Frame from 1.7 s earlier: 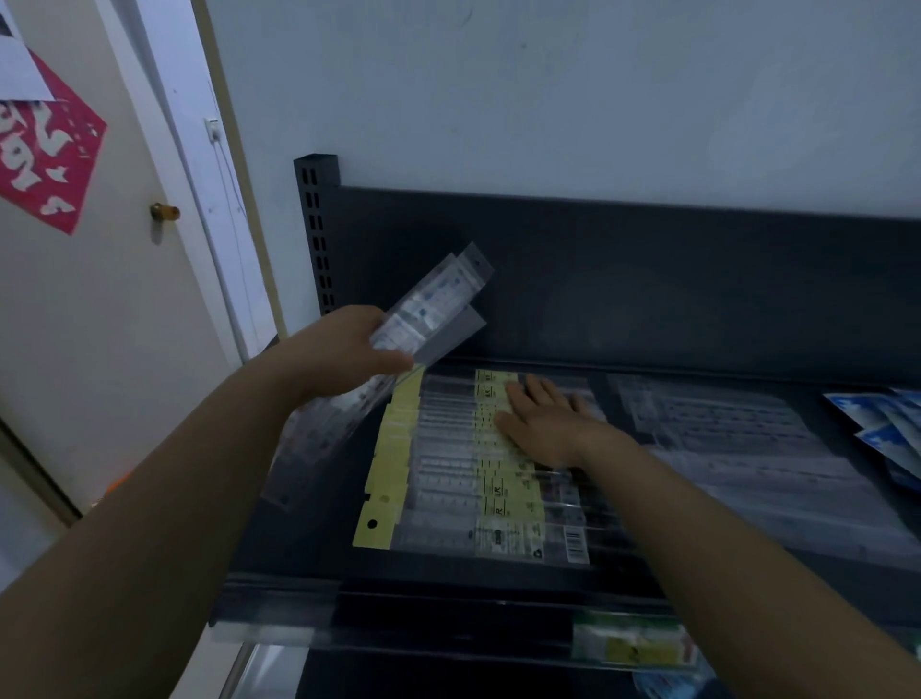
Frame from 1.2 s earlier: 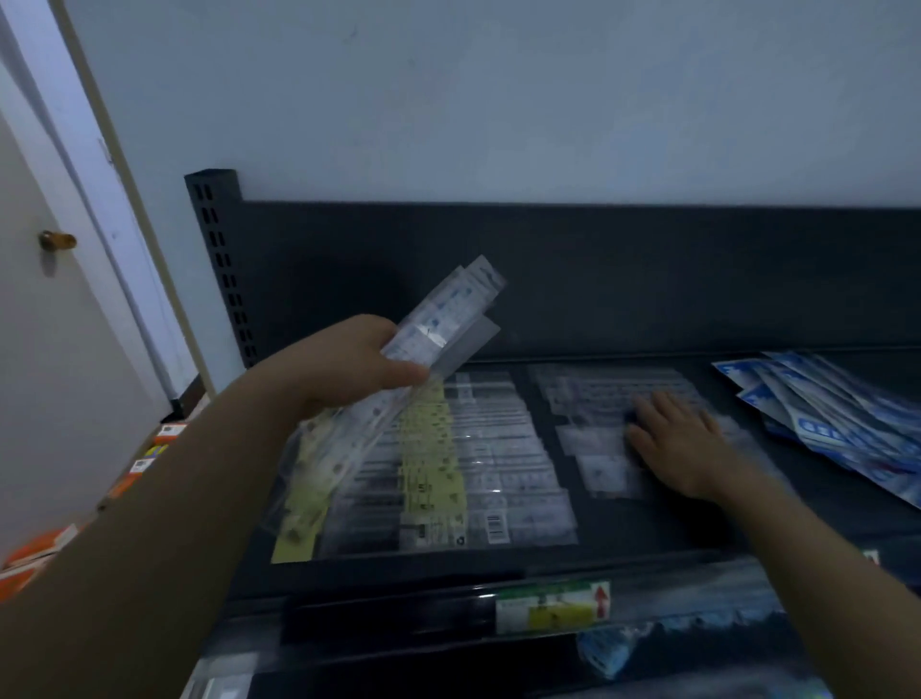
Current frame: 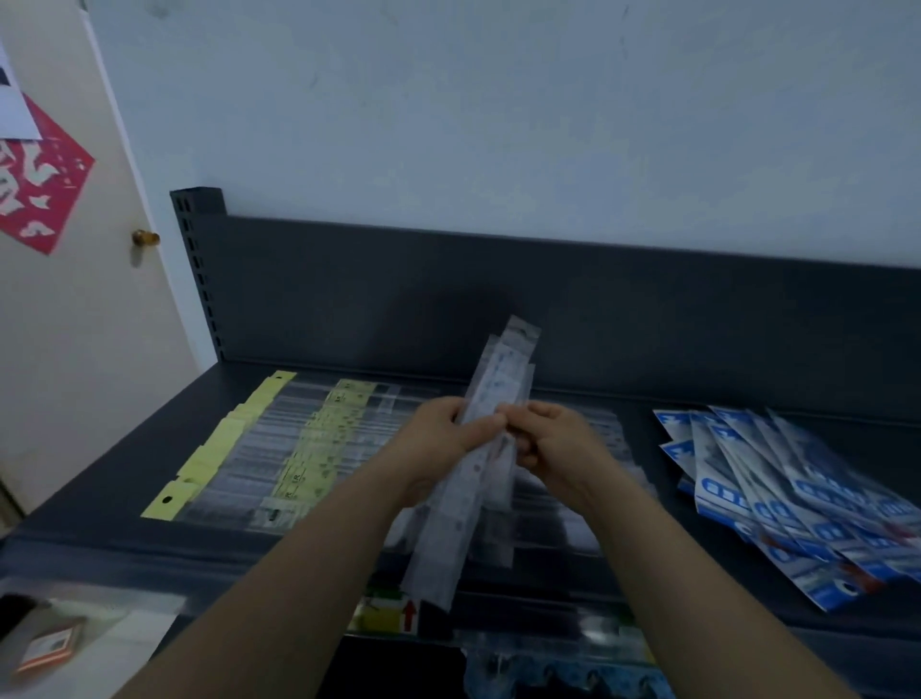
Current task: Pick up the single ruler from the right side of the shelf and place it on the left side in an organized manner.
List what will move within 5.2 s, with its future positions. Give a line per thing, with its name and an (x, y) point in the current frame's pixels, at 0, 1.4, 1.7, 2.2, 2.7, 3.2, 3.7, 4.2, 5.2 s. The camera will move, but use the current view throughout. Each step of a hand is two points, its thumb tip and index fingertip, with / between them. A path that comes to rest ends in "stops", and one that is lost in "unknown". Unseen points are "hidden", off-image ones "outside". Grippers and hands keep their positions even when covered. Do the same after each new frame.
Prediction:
bundle of clear packaged rulers: (475, 454) (470, 404) (472, 412) (465, 412) (465, 411) (472, 415) (470, 422) (443, 415) (437, 415)
left hand: (507, 415)/(502, 419) (461, 386)/(458, 385) (440, 368)/(452, 376) (455, 383)/(463, 393) (438, 402)/(465, 384) (452, 376)/(466, 380) (469, 388)/(463, 390) (479, 399)/(476, 403) (453, 379)/(463, 390)
right hand: (498, 410)/(492, 419) (480, 373)/(471, 386) (491, 372)/(483, 381) (485, 374)/(473, 381) (485, 375)/(474, 383) (488, 372)/(472, 384) (484, 372)/(467, 380) (507, 358)/(498, 372) (548, 344)/(560, 336)

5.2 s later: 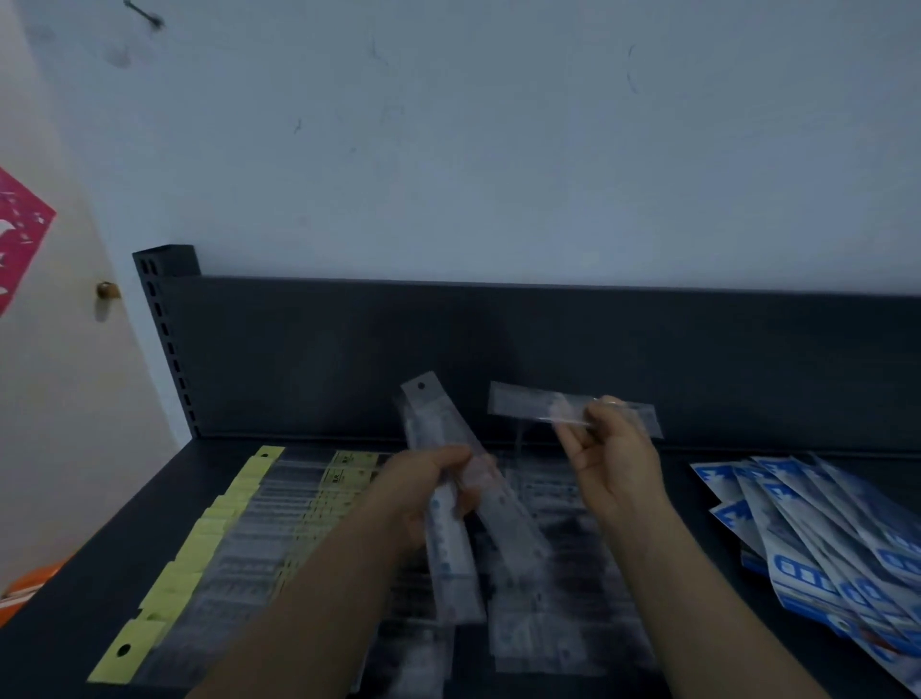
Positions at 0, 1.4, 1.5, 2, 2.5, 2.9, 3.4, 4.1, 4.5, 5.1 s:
bundle of clear packaged rulers: (458, 497) (470, 451) (464, 464) (469, 459) (615, 579) (625, 636) (613, 637) (630, 655) (610, 628) (598, 657)
left hand: (474, 453)/(484, 463) (451, 397)/(483, 416) (445, 387)/(476, 413) (444, 400)/(468, 407) (552, 565)/(526, 520) (569, 659)/(556, 623) (572, 640)/(546, 604) (577, 645)/(563, 611) (602, 594)/(555, 524) (596, 569)/(534, 494)
right hand: (579, 404)/(593, 396) (526, 456)/(523, 455) (506, 477)/(505, 475) (531, 505)/(511, 495) (701, 607)/(667, 579) (729, 676)/(703, 640) (709, 663)/(666, 600) (737, 654)/(682, 589) (642, 597)/(638, 529) (668, 545)/(667, 494)

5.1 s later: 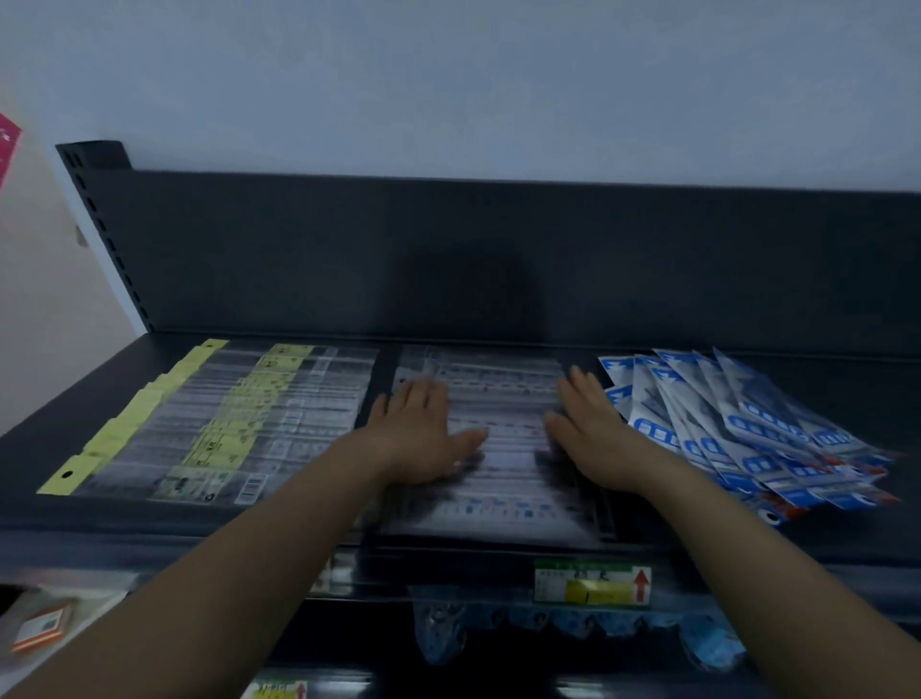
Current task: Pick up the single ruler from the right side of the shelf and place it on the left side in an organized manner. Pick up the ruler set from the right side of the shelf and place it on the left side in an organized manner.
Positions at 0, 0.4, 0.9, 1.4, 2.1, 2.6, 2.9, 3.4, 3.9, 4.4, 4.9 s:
stack of blue and white ruler set packs: (774, 411) (774, 411) (774, 411) (774, 411) (774, 411) (774, 411) (774, 411) (774, 411) (774, 411) (720, 412) (748, 364)
left hand: (479, 430)/(442, 375) (467, 391)/(444, 354) (455, 400)/(436, 356) (469, 471)/(449, 407) (362, 421)/(352, 389) (303, 442)/(288, 395) (330, 400)/(320, 371) (559, 378)/(545, 349) (740, 391)/(688, 370) (734, 390)/(715, 382) (744, 389)/(722, 365)
right hand: (546, 413)/(560, 376) (542, 386)/(554, 361) (554, 393)/(561, 385) (536, 463)/(549, 418) (487, 444)/(509, 392) (434, 454)/(462, 402) (449, 424)/(477, 386) (628, 416)/(643, 375) (789, 408)/(779, 388) (809, 400)/(781, 378) (798, 346)/(791, 347)

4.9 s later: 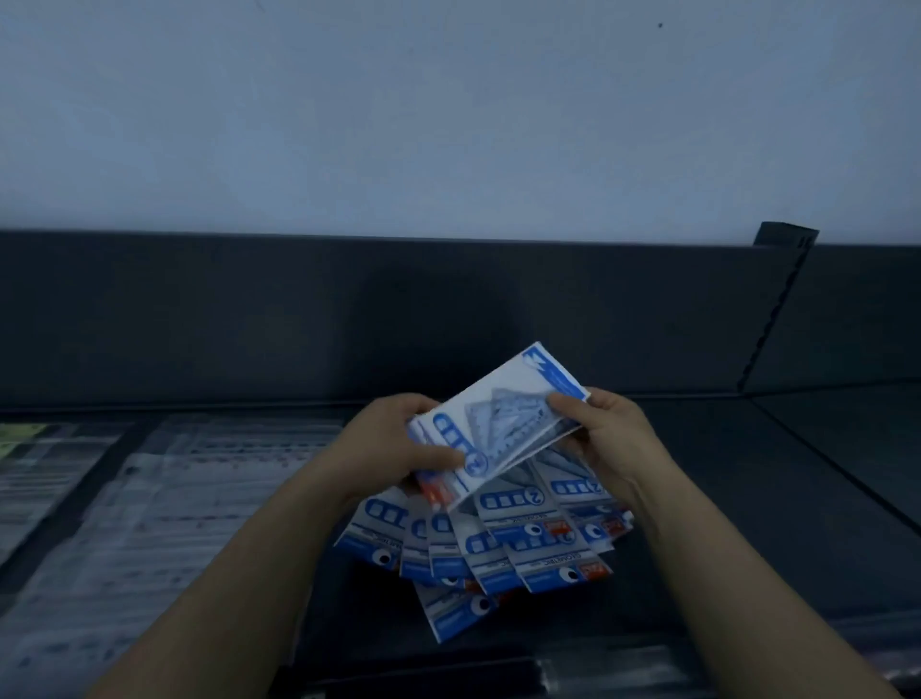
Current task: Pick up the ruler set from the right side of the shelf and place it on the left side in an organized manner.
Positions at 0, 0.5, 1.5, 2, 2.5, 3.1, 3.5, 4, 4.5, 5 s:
stack of blue and white ruler set packs: (497, 422) (440, 377) (474, 436) (452, 449) (428, 473) (460, 458) (458, 447) (424, 467) (416, 473) (465, 459)
left hand: (470, 456)/(457, 429) (447, 384)/(435, 368) (471, 411)/(467, 406) (453, 417)/(459, 414) (431, 469)/(415, 444) (470, 428)/(468, 426) (451, 414)/(450, 415) (418, 454)/(407, 431) (408, 468)/(404, 451) (461, 462)/(442, 432)
right hand: (543, 401)/(542, 401) (560, 405)/(565, 410) (557, 406)/(568, 363) (533, 428)/(519, 409) (487, 470)/(530, 469) (529, 452)/(518, 437) (538, 419)/(531, 413) (516, 451)/(540, 449) (538, 459)/(556, 461) (555, 411)/(551, 404)

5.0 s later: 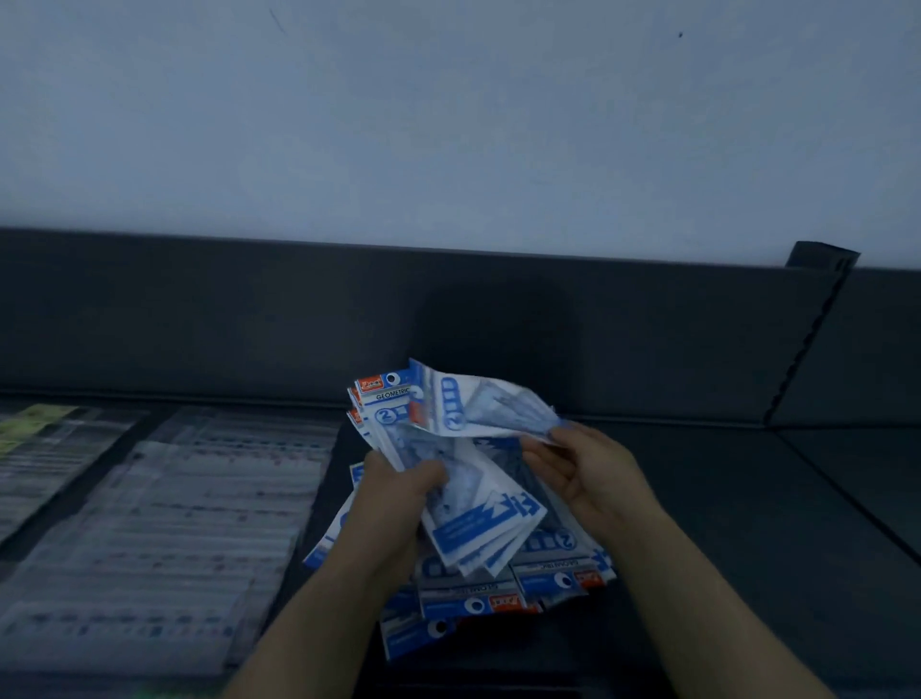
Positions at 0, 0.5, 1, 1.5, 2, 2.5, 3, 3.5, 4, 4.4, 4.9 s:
stack of blue and white ruler set packs: (446, 473) (362, 451) (329, 502) (386, 539) (376, 529) (430, 478) (597, 471) (691, 480) (751, 493) (761, 501) (685, 448)
left hand: (442, 476)/(428, 443) (360, 436)/(357, 422) (331, 485)/(333, 468) (386, 514)/(402, 500) (377, 512)/(393, 483) (423, 461)/(403, 437) (594, 459)/(549, 423) (687, 448)/(640, 436) (726, 524)/(659, 417) (706, 515)/(679, 473) (650, 454)/(612, 420)
right hand: (546, 431)/(545, 423) (522, 476)/(545, 488) (551, 457)/(554, 469) (452, 499)/(476, 472) (483, 477)/(479, 477) (597, 425)/(583, 401) (688, 423)/(752, 388) (700, 471)/(675, 448) (764, 520)/(736, 468) (776, 517)/(787, 480) (697, 456)/(678, 399)

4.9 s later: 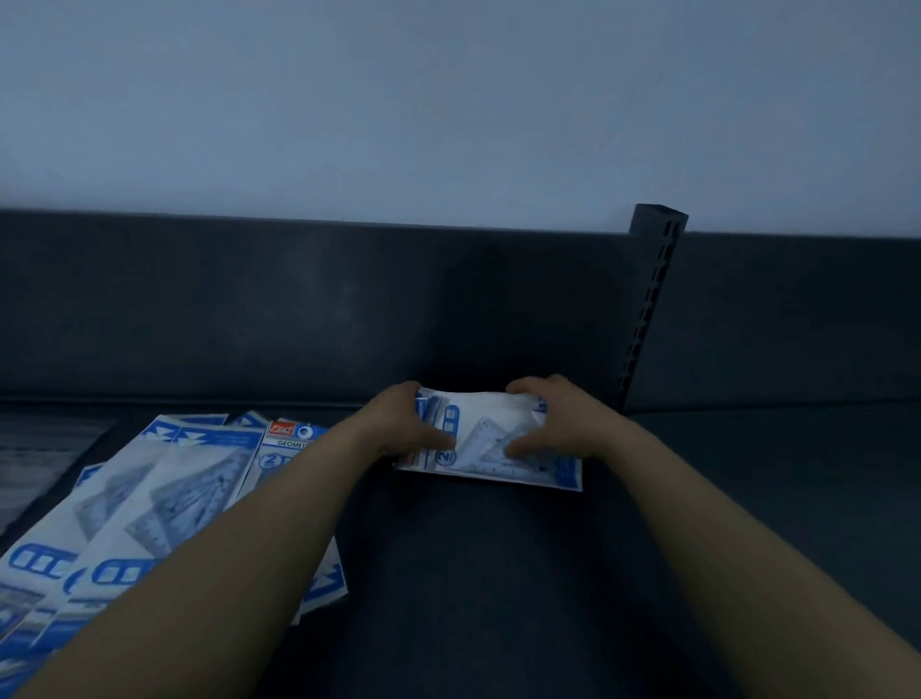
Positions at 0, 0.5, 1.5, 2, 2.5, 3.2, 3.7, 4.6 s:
stack of blue and white ruler set packs: (489, 440) (478, 464) (471, 498) stops
small bunch of blue and white ruler set packs: (170, 512) (170, 512) (197, 506) (163, 524) (149, 520) (214, 418) outside (25, 522)
left hand: (456, 446)/(432, 408) (470, 466)/(459, 417) (203, 548)/(133, 499) (108, 557)/(103, 503) (77, 529)/(115, 500) (85, 402)/(106, 390) outside outside
right hand: (504, 448)/(506, 384) (495, 483)/(484, 414) (256, 520)/(309, 512) (292, 507)/(323, 495) (282, 375)/(331, 300) (237, 419)/(246, 419) (198, 438)/(239, 403) (270, 358)/(262, 381)

